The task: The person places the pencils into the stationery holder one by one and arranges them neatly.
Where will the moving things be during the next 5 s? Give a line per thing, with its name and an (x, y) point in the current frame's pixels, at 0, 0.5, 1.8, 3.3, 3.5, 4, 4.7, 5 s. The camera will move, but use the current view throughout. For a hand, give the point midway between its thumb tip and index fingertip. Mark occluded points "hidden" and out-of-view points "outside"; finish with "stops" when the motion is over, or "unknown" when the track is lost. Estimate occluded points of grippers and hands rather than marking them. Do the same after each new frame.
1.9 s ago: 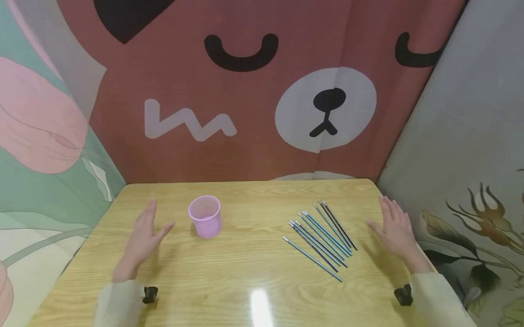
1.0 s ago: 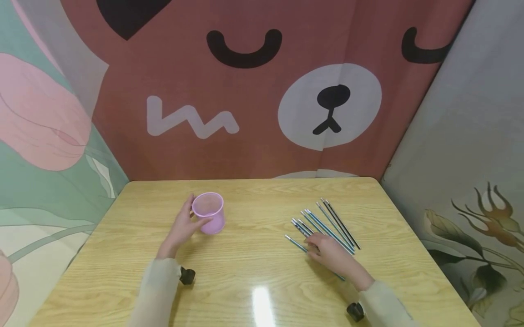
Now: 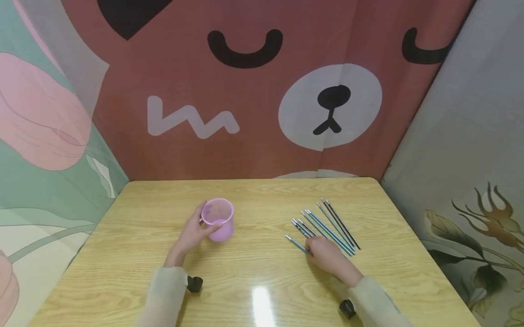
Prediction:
pink plastic pencil cup: (219, 220) (228, 227) (264, 249) (272, 254) stops
teal pencil: (314, 257) (310, 250) (309, 206) (284, 233) (283, 237) (282, 238) (273, 236) (273, 236)
left hand: (215, 213) (226, 221) (263, 244) (268, 247) stops
right hand: (312, 255) (308, 246) (309, 204) (285, 227) (285, 227) (285, 228) (309, 229) (314, 237)

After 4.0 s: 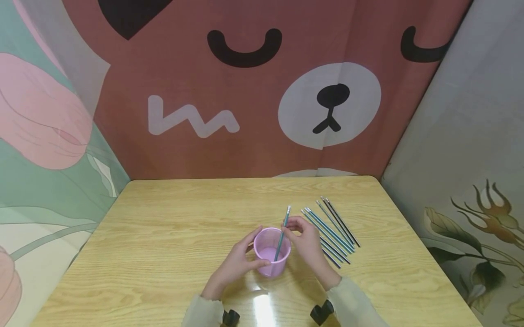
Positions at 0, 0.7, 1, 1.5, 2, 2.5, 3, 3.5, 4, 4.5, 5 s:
dark striped pencil: (318, 244) (318, 244) (318, 244) (314, 244) (312, 243) (311, 238) (310, 220) (304, 209) (286, 226) (281, 231) (280, 232)
right hand: (285, 226) (309, 227) (314, 235) (313, 240) (311, 239) (310, 232) (310, 212) (306, 206) (286, 223) (282, 230) (283, 233)

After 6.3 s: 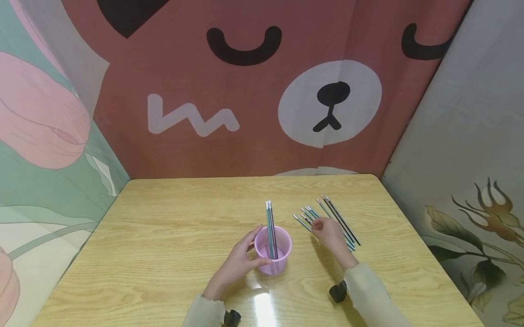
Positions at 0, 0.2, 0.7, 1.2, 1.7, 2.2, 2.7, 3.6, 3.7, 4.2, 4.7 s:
teal pencil: (318, 237) (317, 236) (315, 239) (315, 237) (312, 223) (312, 200) (295, 212) (282, 227) (282, 228) (274, 231) (274, 231)
right hand: (315, 229) (315, 232) (315, 236) (313, 233) (310, 217) (312, 198) (294, 210) (283, 229) (282, 229) (287, 225) (308, 220)

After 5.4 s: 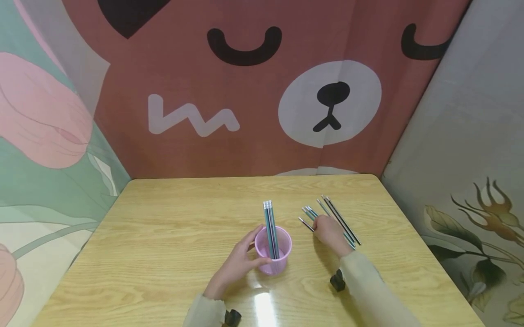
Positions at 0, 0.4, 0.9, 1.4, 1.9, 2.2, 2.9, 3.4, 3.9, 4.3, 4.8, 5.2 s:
dark striped pencil: (323, 239) (319, 238) (312, 226) (311, 209) (307, 204) (295, 214) (284, 226) (275, 229) stops
right hand: (318, 232) (313, 229) (312, 216) (313, 204) (313, 199) (299, 208) (286, 222) (285, 223) (300, 213) (317, 216) (321, 226) (320, 228)

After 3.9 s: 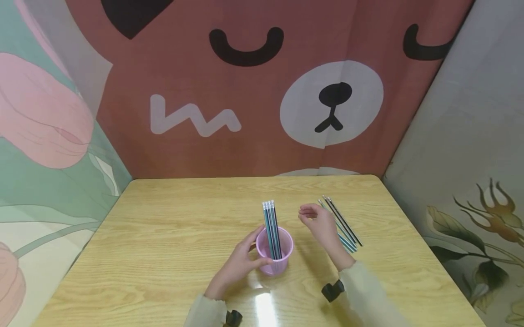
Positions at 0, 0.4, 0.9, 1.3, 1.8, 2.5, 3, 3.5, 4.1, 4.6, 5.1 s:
teal pencil: (326, 232) (325, 232) (324, 232) (323, 235) (323, 235) (310, 205) (292, 214) (283, 225) stops
right hand: (302, 213) (318, 217) (322, 227) (321, 229) (319, 228) (310, 198) (291, 210) (282, 223) (282, 226) (298, 213) (327, 207)

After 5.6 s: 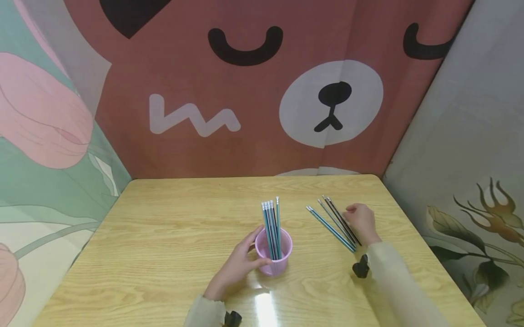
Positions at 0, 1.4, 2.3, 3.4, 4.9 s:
dark striped pencil: (344, 221) (351, 217) (325, 198) (287, 221) (278, 229)
right hand: (348, 212) (354, 215) (324, 202) (288, 225) (318, 207)

